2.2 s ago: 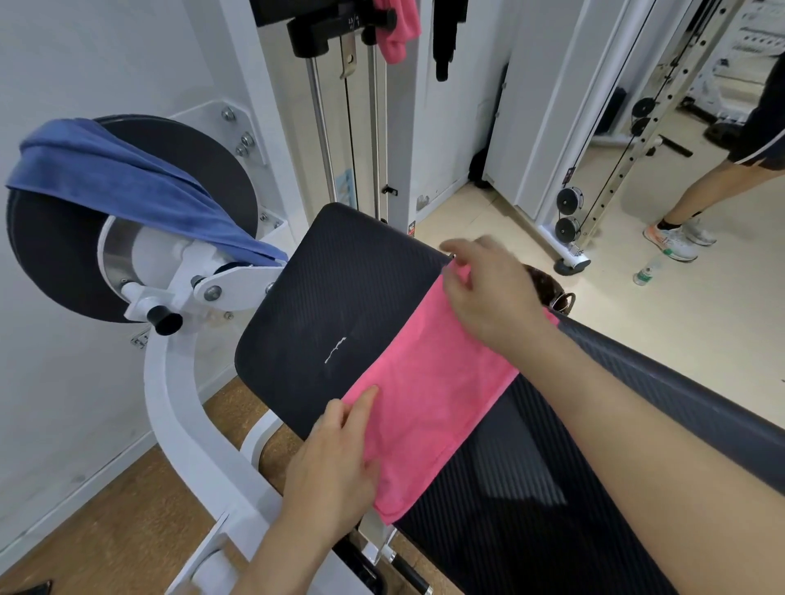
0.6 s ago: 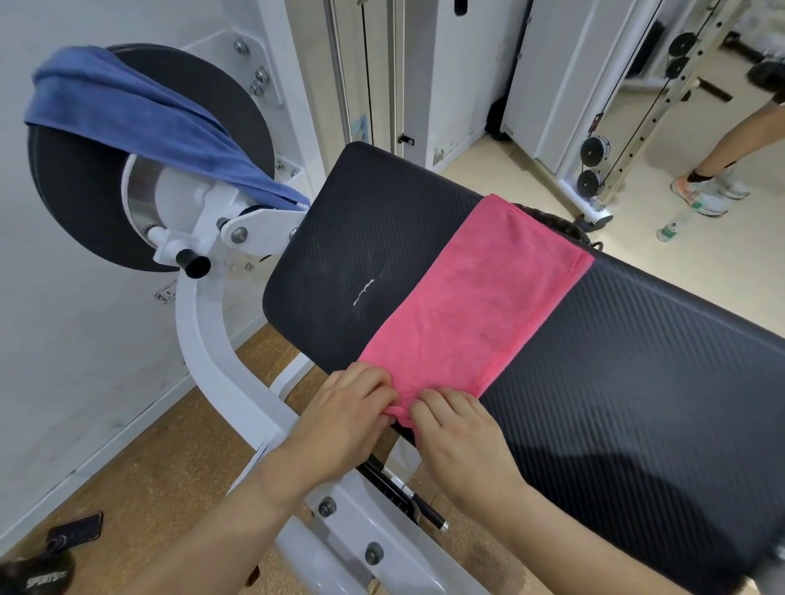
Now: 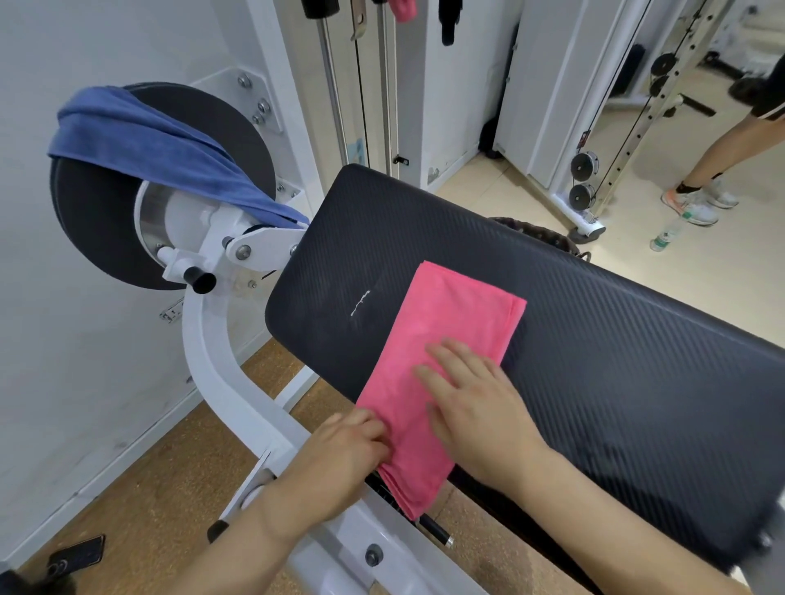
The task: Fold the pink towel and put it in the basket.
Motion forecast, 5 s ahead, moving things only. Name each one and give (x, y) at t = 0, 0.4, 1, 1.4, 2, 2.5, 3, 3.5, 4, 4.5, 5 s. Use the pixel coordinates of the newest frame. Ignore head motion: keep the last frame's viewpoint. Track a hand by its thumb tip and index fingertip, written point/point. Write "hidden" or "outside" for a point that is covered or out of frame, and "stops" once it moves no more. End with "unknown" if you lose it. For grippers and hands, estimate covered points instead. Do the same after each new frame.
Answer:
pink towel: (435, 374) (439, 371) (439, 340) (451, 341) (448, 330) (449, 336) (453, 332) (462, 402) (460, 391) (460, 392) (469, 380)
left hand: (364, 476)/(386, 472) (372, 416)/(383, 428) (415, 286)/(421, 269) (429, 276)/(425, 264) (412, 309)/(394, 276) (412, 350)/(412, 329) (419, 363)/(436, 330) (427, 427)/(433, 420) (433, 382)/(425, 360) (438, 429)/(447, 387) (456, 412)/(451, 390)
right hand: (435, 409)/(426, 379) (421, 385)/(416, 347) (484, 299)/(479, 303) (497, 300)/(498, 306) (444, 364)/(460, 317) (445, 384)/(458, 315) (466, 414)/(459, 349) (493, 438)/(481, 433) (496, 384)/(506, 361) (499, 431)/(493, 396) (499, 403)/(481, 371)

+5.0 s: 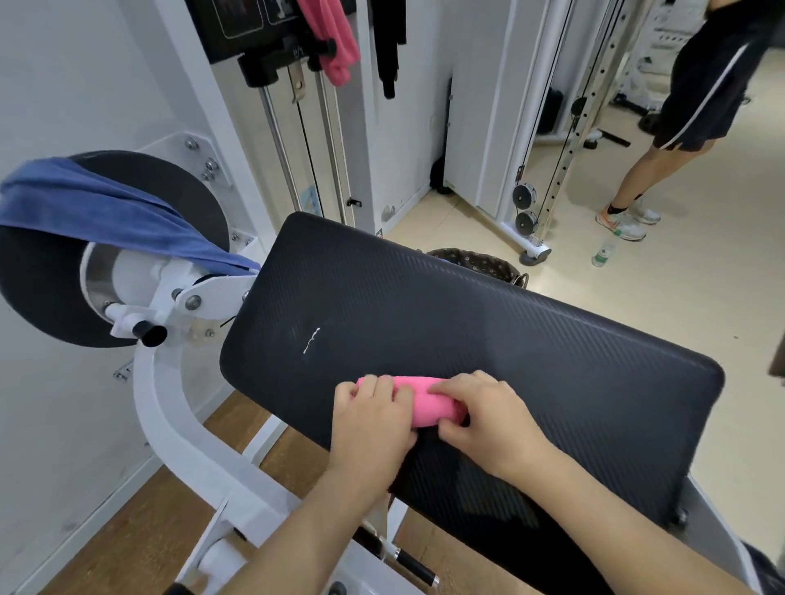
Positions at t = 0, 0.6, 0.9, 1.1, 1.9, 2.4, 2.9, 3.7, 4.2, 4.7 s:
pink towel: (415, 401) (564, 568) outside outside outside outside outside (543, 211) (498, 278) (495, 279)
left hand: (406, 434)/(400, 413) (550, 498)/(530, 443) outside/(750, 554) outside outside outside outside (520, 238)/(508, 231) (481, 300)/(477, 297) (481, 304)/(466, 297)
right hand: (441, 419)/(425, 391) (528, 498)/(520, 460) (760, 565)/(737, 503) outside outside outside outside (538, 212)/(530, 213) (495, 260)/(490, 269) (472, 260)/(468, 269)

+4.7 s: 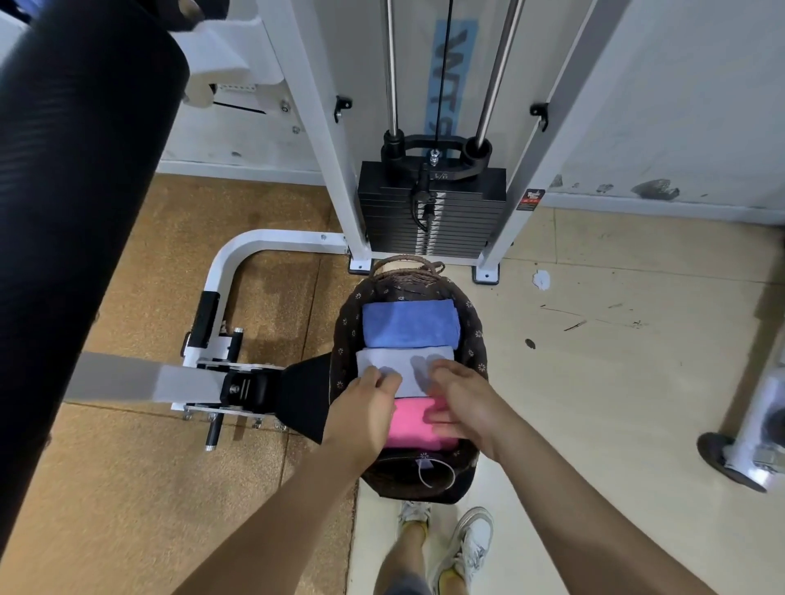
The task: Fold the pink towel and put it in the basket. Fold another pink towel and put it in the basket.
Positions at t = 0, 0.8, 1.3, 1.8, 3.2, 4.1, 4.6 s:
pink towel: (415, 422) (418, 441) hidden hidden hidden hidden hidden
left hand: (383, 410)/(391, 379) (406, 347)/(432, 344) outside unknown
right hand: (425, 366)/(423, 365) (545, 300)/(519, 300) unknown

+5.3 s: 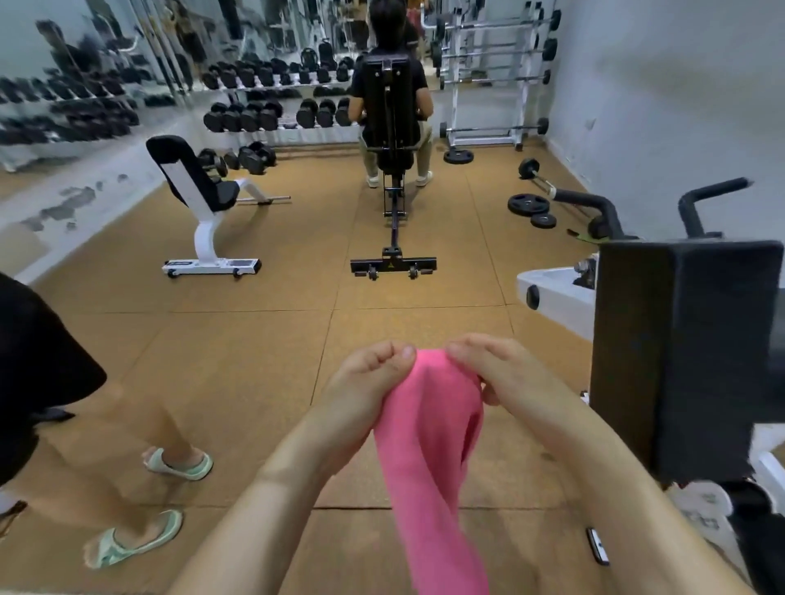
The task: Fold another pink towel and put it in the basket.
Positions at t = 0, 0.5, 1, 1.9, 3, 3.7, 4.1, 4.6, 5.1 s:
pink towel: (429, 460) (415, 291) (431, 199) (595, 147) (639, 258) outside outside outside outside
left hand: (421, 351)/(433, 376) (409, 215)/(418, 207) (427, 125)/(450, 135) (619, 77)/(617, 79) (780, 160)/(781, 161) outside outside outside outside
right hand: (443, 350)/(434, 371) (418, 216)/(412, 203) (443, 138)/(429, 124) (593, 121)/(606, 122) (682, 203)/(674, 201) outside outside outside outside

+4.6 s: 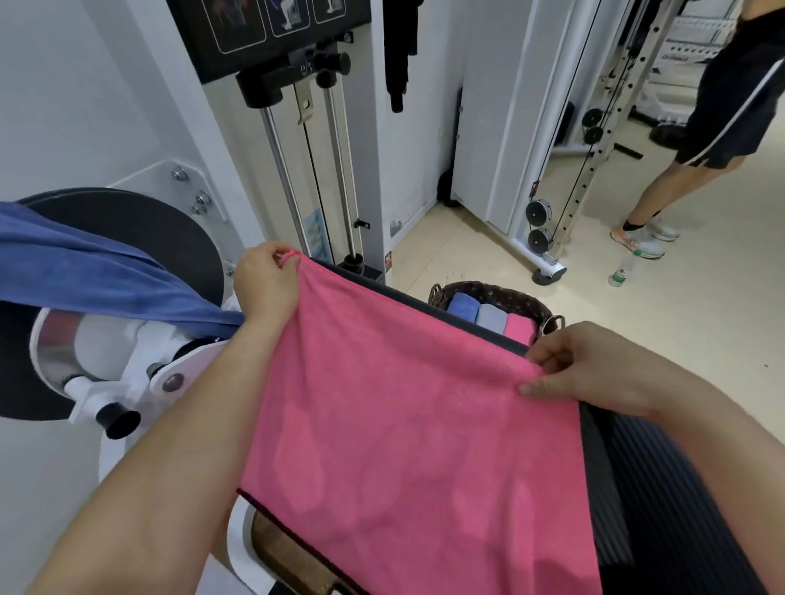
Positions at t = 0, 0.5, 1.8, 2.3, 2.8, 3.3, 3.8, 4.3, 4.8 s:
pink towel: (423, 436) (397, 437) (408, 459) (477, 492) (528, 508) (524, 526) (534, 539) (559, 534) (579, 576)
left hand: (289, 252)/(293, 250) (512, 482)/(522, 470) (551, 580)/(515, 524) outside outside outside outside outside outside
right hand: (513, 392)/(519, 382) (573, 366)/(555, 341) (584, 398)/(588, 413) (715, 435)/(712, 431) (771, 452)/(741, 464) outside/(644, 523) outside/(760, 532) outside (773, 438)/(764, 433)

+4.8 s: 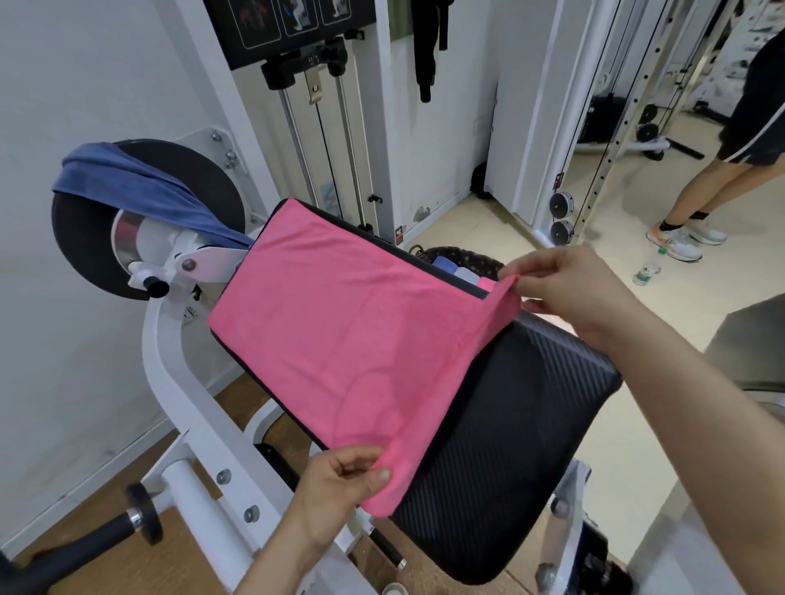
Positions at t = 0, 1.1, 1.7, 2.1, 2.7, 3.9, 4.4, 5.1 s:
pink towel: (362, 343) (302, 300) (292, 297) (295, 298) (249, 286) (332, 342) (344, 327) (344, 322)
left hand: (404, 482)/(397, 458) (243, 346)/(250, 343) (212, 310)/(212, 310) (219, 311)/(211, 303) (157, 300)/(153, 286) (301, 233)/(307, 229) (320, 213)/(326, 213) (255, 314)/(258, 307)
right hand: (511, 290)/(499, 282) (356, 206)/(344, 211) (290, 198)/(291, 202) (295, 202)/(284, 196) (283, 191)/(277, 194) (436, 293)/(437, 305) (450, 270)/(453, 278) (363, 400)/(368, 389)

